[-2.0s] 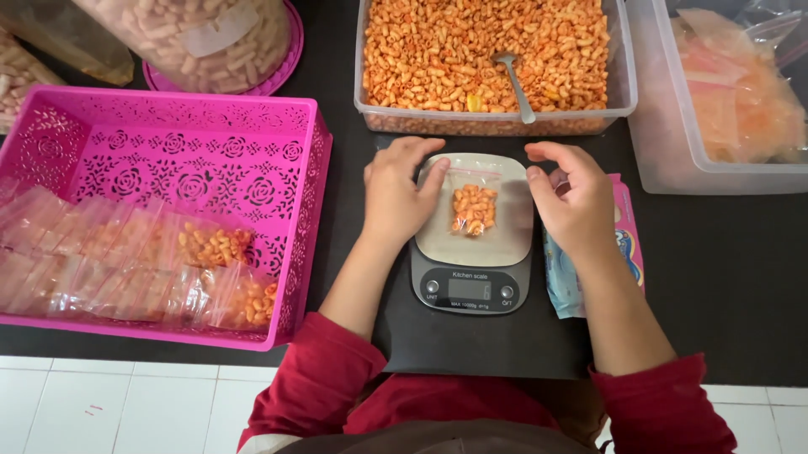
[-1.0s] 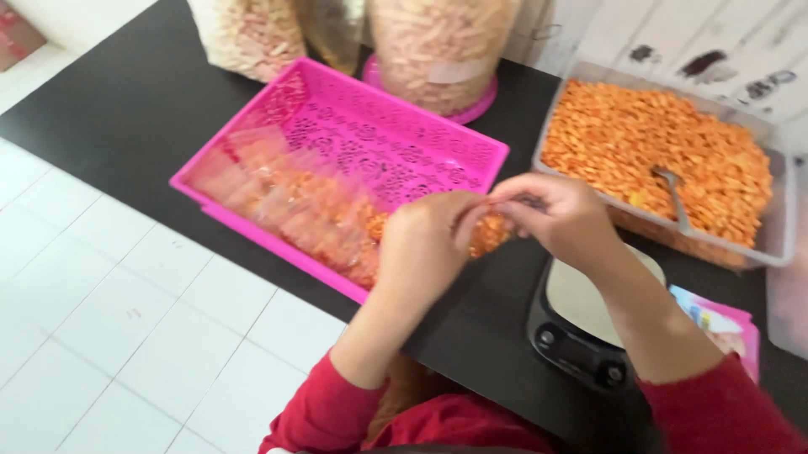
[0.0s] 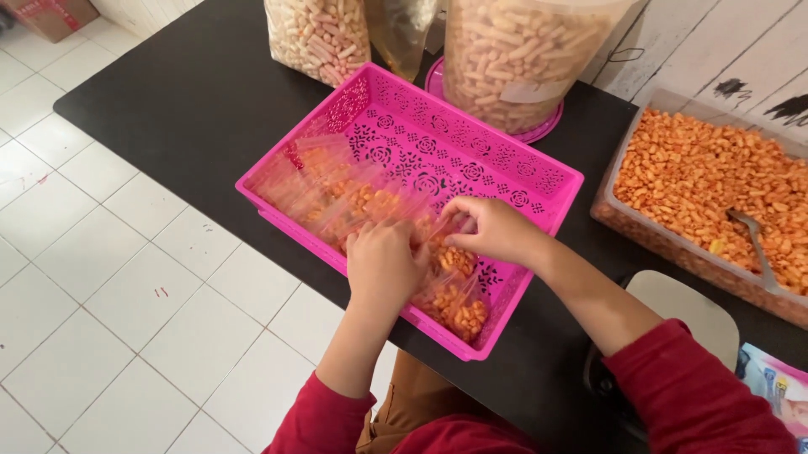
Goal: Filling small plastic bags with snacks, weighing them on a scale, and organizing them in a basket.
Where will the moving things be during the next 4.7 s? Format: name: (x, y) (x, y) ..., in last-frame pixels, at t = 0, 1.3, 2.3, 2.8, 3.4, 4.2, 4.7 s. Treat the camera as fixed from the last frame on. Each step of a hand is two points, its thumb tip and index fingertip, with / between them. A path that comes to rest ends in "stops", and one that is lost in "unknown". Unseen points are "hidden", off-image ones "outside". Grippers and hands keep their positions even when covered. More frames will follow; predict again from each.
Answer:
small zip bag of orange snacks: hidden hidden hidden hidden outside (771, 157) (784, 182)
left hand: (425, 250)/(409, 251) outside outside outside outside (766, 162)/(748, 156) (771, 213)/outside
right hand: (447, 245)/(441, 221) outside outside outside outside outside/(807, 144) outside/(806, 160)

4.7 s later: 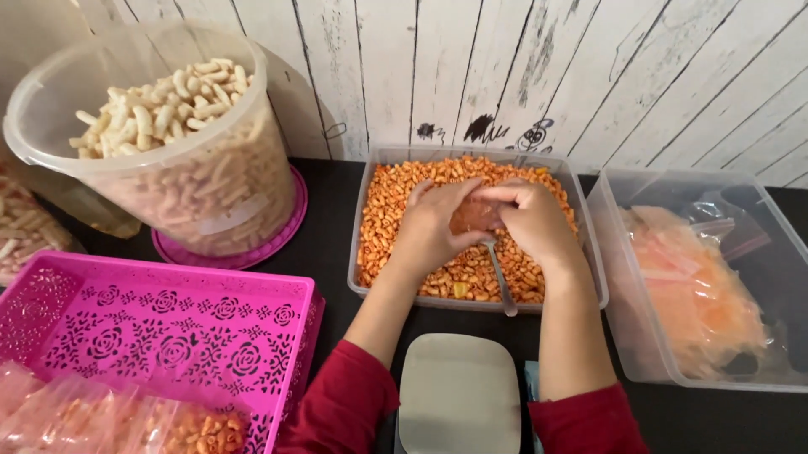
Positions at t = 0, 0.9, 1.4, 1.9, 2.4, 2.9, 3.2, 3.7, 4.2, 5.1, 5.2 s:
small zip bag of orange snacks: (475, 217) (450, 204) (453, 204) (455, 208) (459, 206) (448, 203) (448, 204) (443, 205) (451, 211) (471, 246) (472, 266)
metal spoon: (499, 274) (518, 211) (566, 195) (539, 196) (522, 177) (551, 173) (501, 204) (543, 189) (488, 184) (502, 275) (500, 280)
left hand: (487, 242)/(480, 177) (471, 207)/(460, 184) (470, 209)/(460, 183) (462, 214)/(455, 192) (479, 223)/(464, 191) (473, 207)/(456, 187) (473, 207)/(454, 188) (459, 208)/(448, 190) (476, 213)/(459, 196) (481, 225)/(474, 213) (483, 243)/(477, 232)
right hand: (499, 207)/(476, 195) (540, 217)/(522, 208) (568, 176)/(568, 195) (560, 179)/(552, 191) (539, 160)/(527, 170) (579, 156)/(566, 165) (510, 191)/(503, 198) (574, 173)/(560, 181) (499, 171)/(492, 180) (494, 301)/(498, 277) (486, 320)/(498, 282)

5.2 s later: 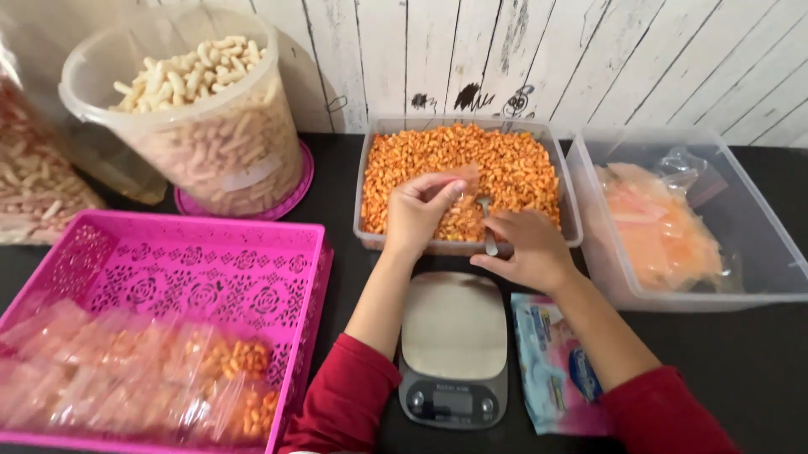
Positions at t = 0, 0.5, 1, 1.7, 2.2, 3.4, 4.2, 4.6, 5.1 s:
small zip bag of orange snacks: (460, 202) (459, 310) (444, 329) (446, 327) (402, 322) (253, 367) (249, 357) stops
left hand: (469, 185)/(464, 175) (460, 271)/(457, 264) (424, 271)/(417, 260) (441, 301)/(438, 285) (400, 317)/(404, 317) (215, 355)/(206, 349) (640, 229)/(640, 223) (622, 219)/(623, 223) (653, 220)/(653, 215)
right hand: (476, 258)/(485, 224) (476, 273)/(475, 265) (505, 288)/(504, 266) (468, 298)/(470, 276) (415, 303)/(413, 272) (268, 333)/(264, 325) (678, 240)/(675, 231) (658, 252)/(653, 236) (676, 236)/(671, 223)

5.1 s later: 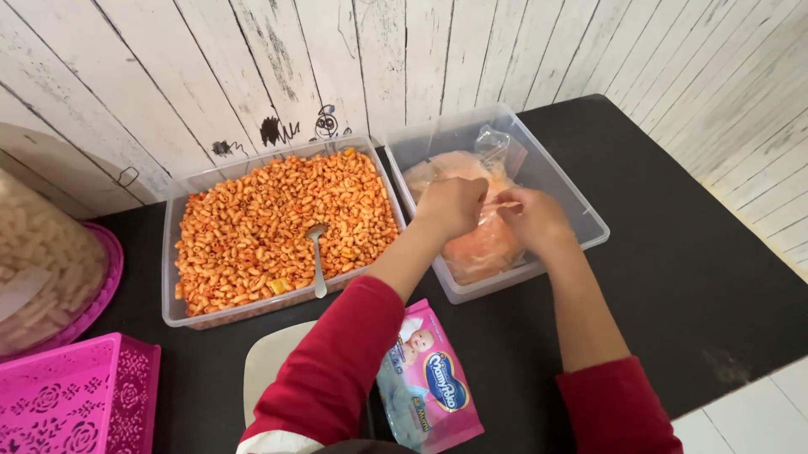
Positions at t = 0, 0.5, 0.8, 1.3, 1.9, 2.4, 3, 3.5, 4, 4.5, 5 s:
small zip bag of orange snacks: hidden (438, 169) (354, 192) (224, 219) (241, 229) (233, 221) (224, 214) (222, 215) (225, 215) (244, 223) (242, 219)
metal spoon: (317, 259) (317, 259) (317, 259) (317, 259) (317, 259) (317, 259) (292, 274) (317, 191) (351, 174) (343, 172) (245, 196)
left hand: (478, 206)/(479, 199) (438, 160)/(432, 148) (366, 177)/(366, 165) (240, 207)/(227, 223) (286, 250)/(242, 190) (270, 224)/(237, 195) (259, 219)/(218, 189) (257, 219)/(216, 190) (261, 221)/(217, 188) (285, 236)/(244, 197) (278, 229)/(241, 195)
right hand: (504, 213)/(498, 200) (473, 237)/(484, 221) (461, 176)/(460, 165) (254, 208)/(241, 201) (251, 218)/(235, 208) (301, 224)/(311, 229) (295, 270)/(292, 262) (306, 182)/(320, 189) (345, 173)/(349, 182) (352, 159)/(348, 165) (243, 189)/(247, 190)

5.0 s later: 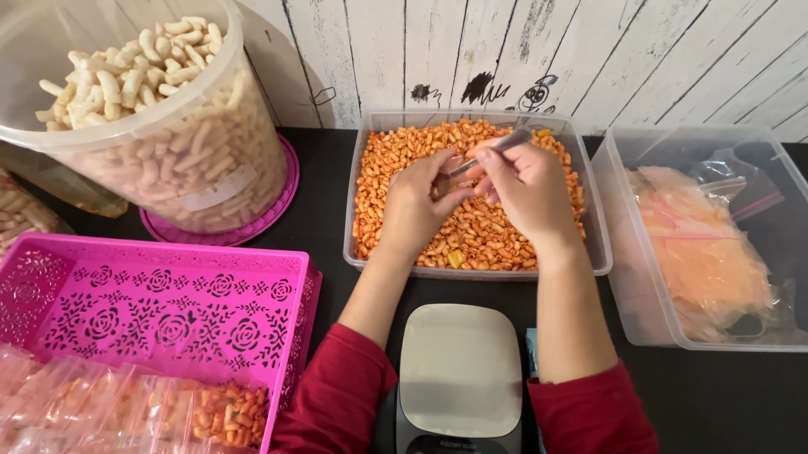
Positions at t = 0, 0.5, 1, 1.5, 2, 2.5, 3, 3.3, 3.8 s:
small zip bag of orange snacks: (453, 179) (443, 174) (444, 175) (451, 178) (449, 183) (430, 190) (479, 275) (469, 348) (453, 391)
metal spoon: (480, 158) (513, 170) (530, 164) (516, 145) (525, 150) (528, 195) (514, 264) stops
left hand: (476, 199)/(455, 152) (473, 183)/(446, 146) (475, 191)/(444, 145) (477, 202)/(452, 149) (479, 199)/(454, 149) (398, 151)/(439, 130) (464, 229)/(494, 221) (496, 324)/(488, 299) (450, 355)/(439, 315)
right hand: (484, 150)/(479, 151) (525, 155)/(514, 171) (546, 152)/(537, 159) (532, 132)/(520, 139) (555, 135)/(541, 140) (521, 189)/(520, 181) (499, 293)/(502, 249) (496, 303)/(498, 290) (491, 350)/(489, 323)

